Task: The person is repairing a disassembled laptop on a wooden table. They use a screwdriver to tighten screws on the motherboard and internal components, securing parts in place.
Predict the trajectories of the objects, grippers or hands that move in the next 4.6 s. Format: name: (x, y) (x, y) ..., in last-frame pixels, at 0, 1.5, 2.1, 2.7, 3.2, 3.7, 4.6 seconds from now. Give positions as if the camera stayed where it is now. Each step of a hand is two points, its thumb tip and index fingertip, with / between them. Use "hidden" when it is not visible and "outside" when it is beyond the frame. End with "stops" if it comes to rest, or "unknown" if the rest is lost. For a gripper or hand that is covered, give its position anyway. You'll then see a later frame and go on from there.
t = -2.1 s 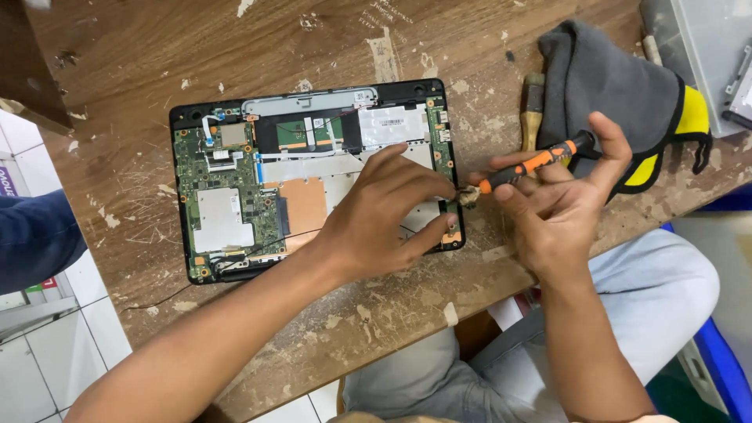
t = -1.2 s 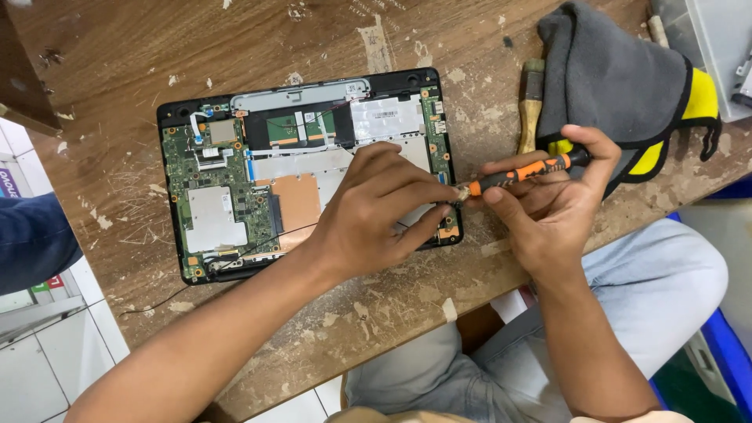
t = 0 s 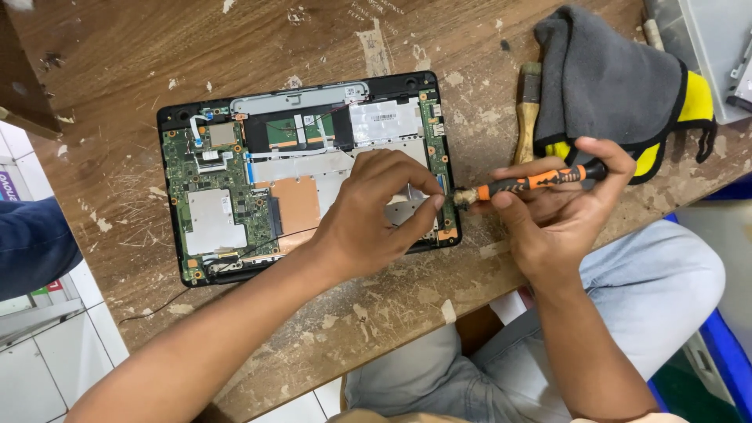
orange and black screwdriver: (529, 183) (531, 78) (465, 18) (453, 27) (450, 31) (433, 65) (455, 41)
left hand: (439, 201)/(438, 199) (451, 218)/(437, 150) (450, 219)/(433, 148) (445, 209)/(435, 143) stops
right hand: (498, 193)/(579, 154) (511, 83)/(626, 1) (451, 44)/outside (440, 53)/outside (438, 65)/outside (441, 88)/(434, 30) (429, 77)/outside

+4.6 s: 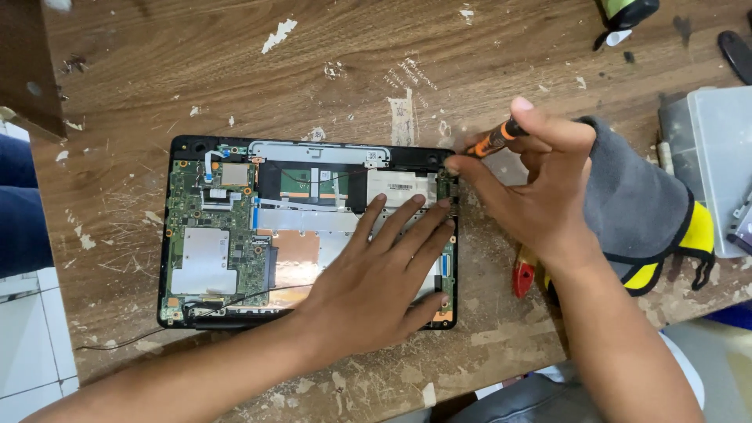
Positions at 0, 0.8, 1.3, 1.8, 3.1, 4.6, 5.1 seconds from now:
orange and black screwdriver: (489, 143) (467, 141) (481, 131) (475, 141) (475, 144) (485, 139) (471, 146)
right hand: (455, 165)/(520, 118) (455, 165)/(478, 113) (467, 157)/(504, 96) (460, 163)/(493, 113) (455, 168)/(497, 113) (451, 157)/(506, 100) (449, 157)/(479, 111)

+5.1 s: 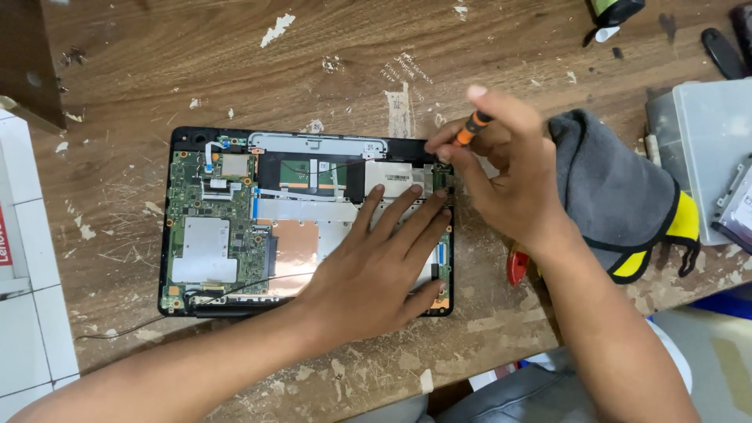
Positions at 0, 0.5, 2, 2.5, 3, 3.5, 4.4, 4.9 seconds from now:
orange and black screwdriver: (465, 135) (460, 134) (478, 130) (476, 133) (480, 129) (558, 152) (556, 194) (528, 216)
left hand: (444, 281)/(447, 215) (446, 283)/(447, 215) (444, 282)/(445, 215) (443, 281)/(444, 215) (441, 283)/(443, 215) (441, 276)/(439, 214) (444, 273)/(443, 218) (457, 284)/(460, 256)
right hand: (444, 146)/(472, 100) (449, 150)/(465, 94) (451, 152)/(505, 82) (447, 153)/(501, 93) (453, 148)/(512, 80) (519, 158)/(640, 115) (528, 206)/(636, 159) (499, 235)/(579, 169)

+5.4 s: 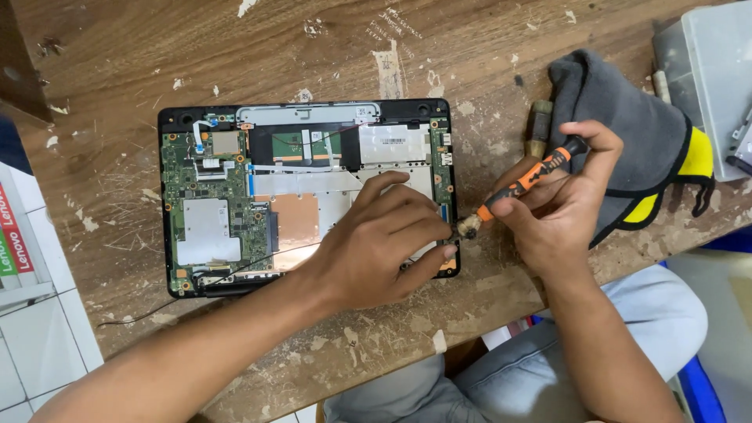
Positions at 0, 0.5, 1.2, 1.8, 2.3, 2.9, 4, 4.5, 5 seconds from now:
orange and black screwdriver: (523, 184) (523, 193) (520, 192) (517, 197) (508, 199) (507, 192) (528, 183) (531, 185) (537, 156)
left hand: (452, 248)/(450, 237) (448, 245)/(442, 245) (444, 229)/(443, 208) (443, 223)/(443, 222) (438, 224)/(438, 225) (414, 201)/(418, 202) (433, 209)/(439, 202) (433, 211)/(440, 203) (431, 230)/(435, 199)
right hand: (495, 199)/(562, 143) (500, 212)/(557, 160) (491, 197)/(560, 161) (481, 203)/(550, 167) (474, 207)/(541, 167) (473, 197)/(539, 159) (503, 181)/(575, 160) (498, 191)/(584, 159) (515, 166)/(619, 113)

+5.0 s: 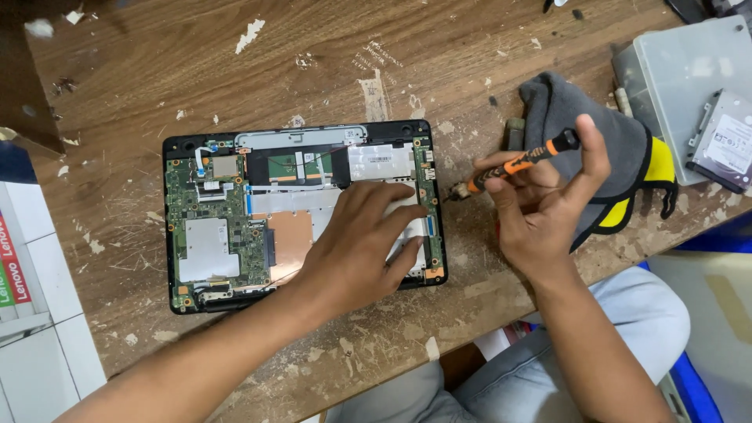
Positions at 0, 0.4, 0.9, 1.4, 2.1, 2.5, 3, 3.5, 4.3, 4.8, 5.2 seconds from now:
orange and black screwdriver: (512, 167) (489, 169) (467, 180) (466, 180) (465, 173) (467, 174) (463, 172) (458, 173) (460, 175) (457, 170) (455, 177)
right hand: (494, 177)/(579, 126) (472, 183)/(541, 132) (459, 196)/(491, 160) (440, 201)/(498, 160) (458, 196)/(479, 158) (437, 197)/(490, 152) (435, 199)/(479, 147) (432, 198)/(472, 148) (438, 198)/(477, 151) (439, 198)/(471, 145) (429, 195)/(469, 155)

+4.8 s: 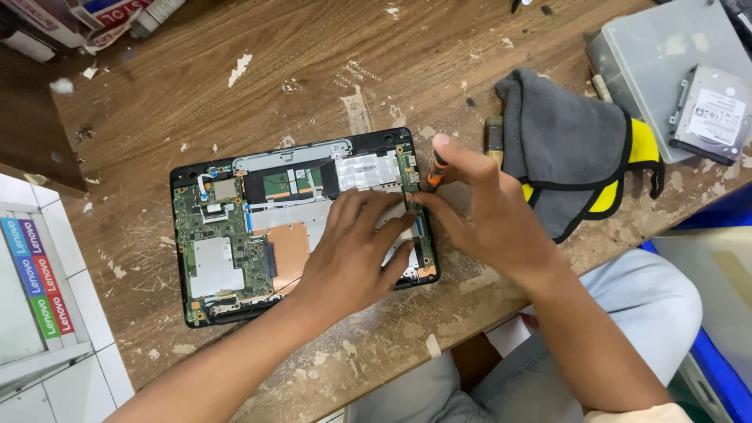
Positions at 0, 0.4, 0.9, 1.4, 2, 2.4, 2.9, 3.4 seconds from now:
orange and black screwdriver: (436, 174) (435, 181) (441, 175) (461, 160) (476, 151) (476, 152) (471, 159) (464, 175)
left hand: (409, 240)/(410, 218) (408, 241)/(409, 221) (407, 244)/(408, 221) (407, 244)/(405, 217) (408, 245)/(405, 217) (411, 246)/(406, 212) (417, 254)/(408, 210) (418, 253)/(414, 231)
right hand: (424, 202)/(442, 149) (415, 200)/(442, 158) (421, 199)/(456, 149) (428, 168)/(483, 131) (443, 158)/(517, 110) (442, 159)/(518, 112) (438, 168)/(510, 119) (433, 186)/(482, 140)

